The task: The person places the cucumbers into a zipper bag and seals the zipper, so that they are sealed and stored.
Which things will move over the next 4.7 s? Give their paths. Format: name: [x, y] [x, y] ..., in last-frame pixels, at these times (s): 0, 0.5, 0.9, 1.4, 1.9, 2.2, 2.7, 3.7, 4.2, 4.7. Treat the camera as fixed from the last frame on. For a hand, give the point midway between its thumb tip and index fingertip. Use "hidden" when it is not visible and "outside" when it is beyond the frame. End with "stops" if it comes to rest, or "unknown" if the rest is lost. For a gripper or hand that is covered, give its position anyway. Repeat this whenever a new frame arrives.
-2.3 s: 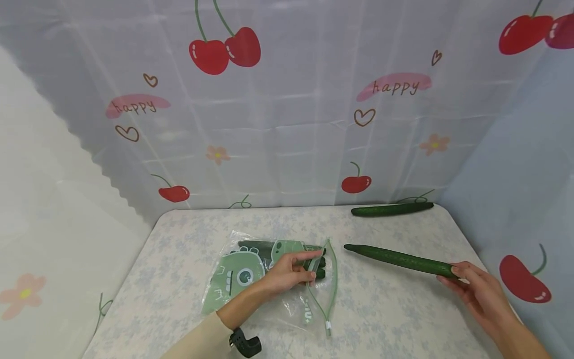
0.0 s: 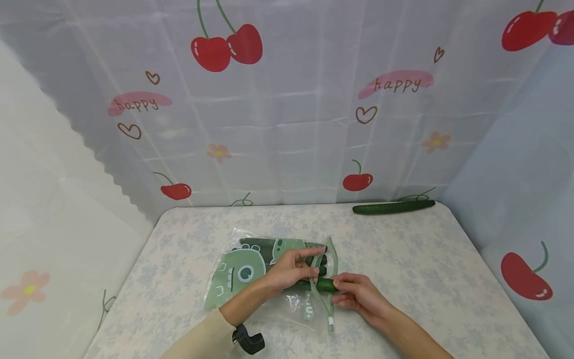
long green cucumber: [394, 208] [394, 208] [394, 208] [394, 208] [394, 208] [394, 208] [394, 209] [400, 216] [406, 231] [402, 266]
right hand: [332, 282] [327, 280] [333, 283] [329, 283] [368, 249] [391, 223] [432, 204] [434, 208] [440, 239] [451, 273]

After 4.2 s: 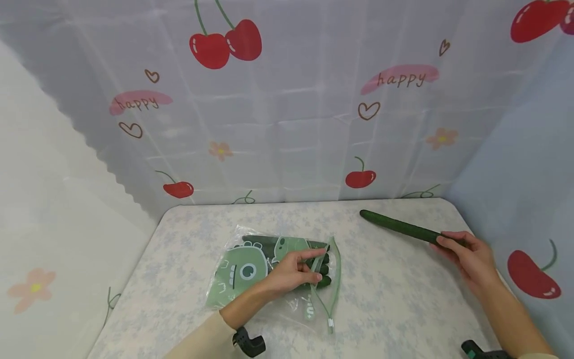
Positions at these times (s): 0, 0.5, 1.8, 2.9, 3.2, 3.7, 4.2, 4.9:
long green cucumber: [409, 229] [405, 265] [349, 296] [300, 294] [297, 295] [290, 295] [283, 296] [282, 295]
right hand: [445, 238] [455, 272] [397, 290] [331, 290] [341, 287] [341, 289] [334, 290] [353, 295]

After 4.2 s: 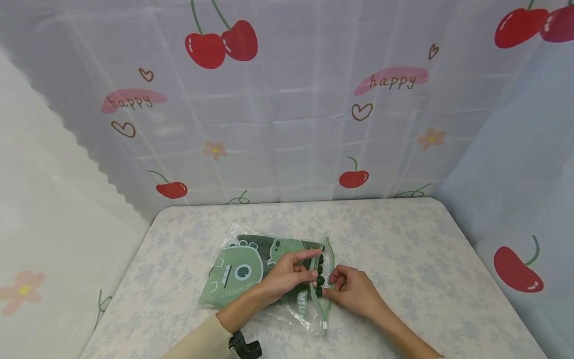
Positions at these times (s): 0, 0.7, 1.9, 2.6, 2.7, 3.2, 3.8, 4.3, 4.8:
left hand: [322, 263] [327, 264] [306, 308] [312, 331] [313, 329] [315, 328] [313, 331] stops
right hand: [329, 288] [348, 293] [331, 326] [329, 324] [329, 323] [329, 328] [330, 303] [332, 286] [333, 271]

